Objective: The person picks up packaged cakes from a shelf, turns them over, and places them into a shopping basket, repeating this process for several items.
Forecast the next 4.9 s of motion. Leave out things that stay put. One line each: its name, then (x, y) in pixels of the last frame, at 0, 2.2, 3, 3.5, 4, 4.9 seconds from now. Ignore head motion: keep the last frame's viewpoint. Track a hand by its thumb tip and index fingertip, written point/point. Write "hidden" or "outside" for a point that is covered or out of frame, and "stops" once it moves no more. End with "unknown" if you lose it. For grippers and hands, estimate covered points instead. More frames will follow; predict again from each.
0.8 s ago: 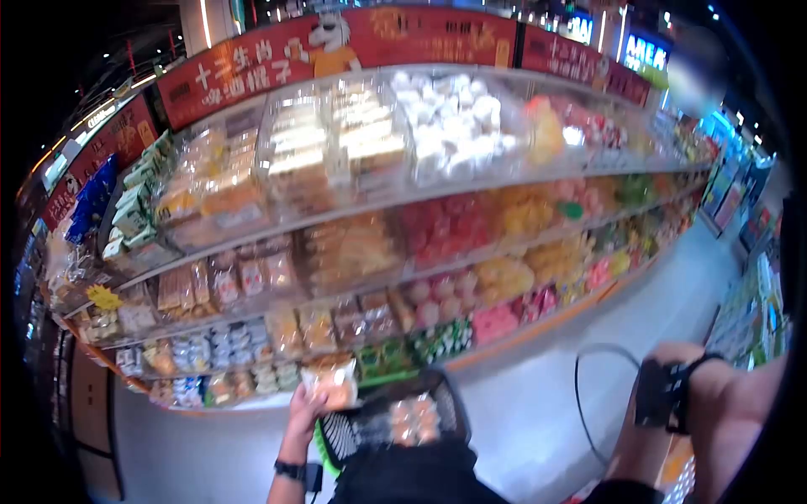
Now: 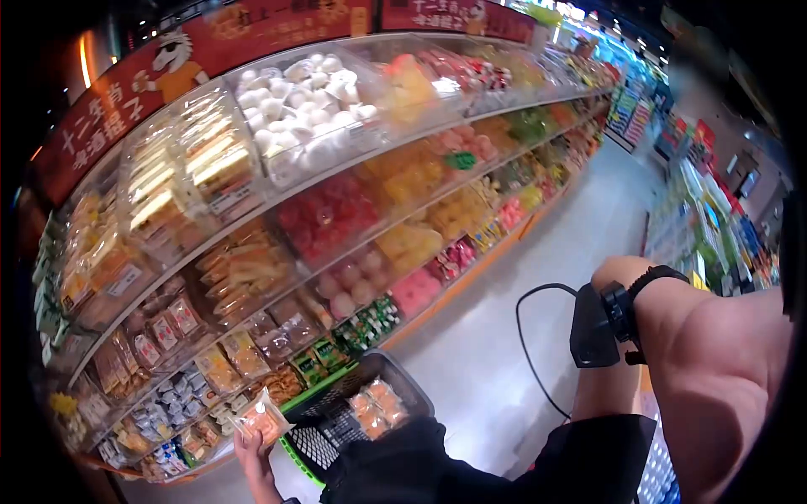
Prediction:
clear-wrapped orange cake pack: (261, 422) hidden (302, 402) (359, 413) (364, 407) (362, 416)
left hand: (253, 433)/(240, 423) (277, 421)/(272, 406) (299, 409)/(290, 397) (350, 415)/(354, 413) (358, 401)/(348, 399) (249, 361)/(230, 346)

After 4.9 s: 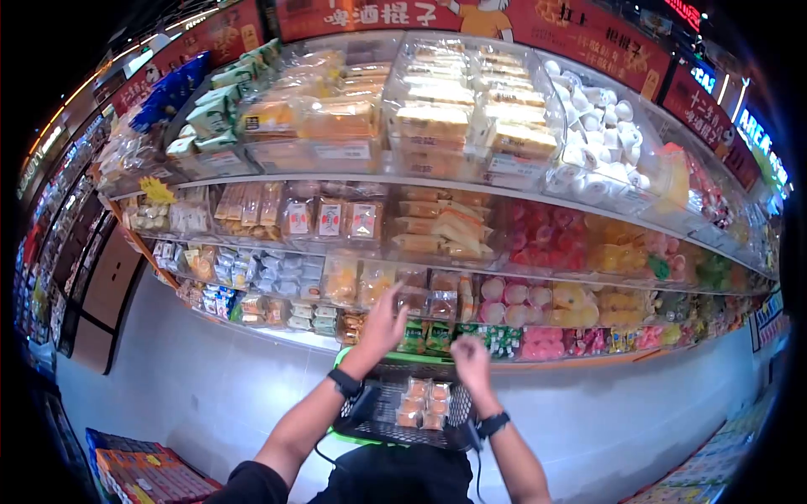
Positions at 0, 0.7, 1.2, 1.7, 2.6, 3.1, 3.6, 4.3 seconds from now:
clear-wrapped orange cake pack: (459, 229) (469, 232) (491, 280) (510, 292) (414, 366) (389, 357) (460, 380) (438, 391)
left hand: (407, 310)/(401, 285) (434, 252)/(416, 223) (464, 268)/(465, 257) (472, 296)/(470, 294) (408, 367)/(415, 358) (372, 338)/(394, 346) (456, 362)/(457, 367) (437, 391)/(428, 389)
right hand: (455, 345)/(457, 343) (486, 224)/(487, 211) (496, 293)/(500, 271) (518, 309)/(535, 286) (478, 362)/(487, 338) (684, 235)/(696, 222) (463, 383)/(459, 378) (444, 395)/(448, 394)

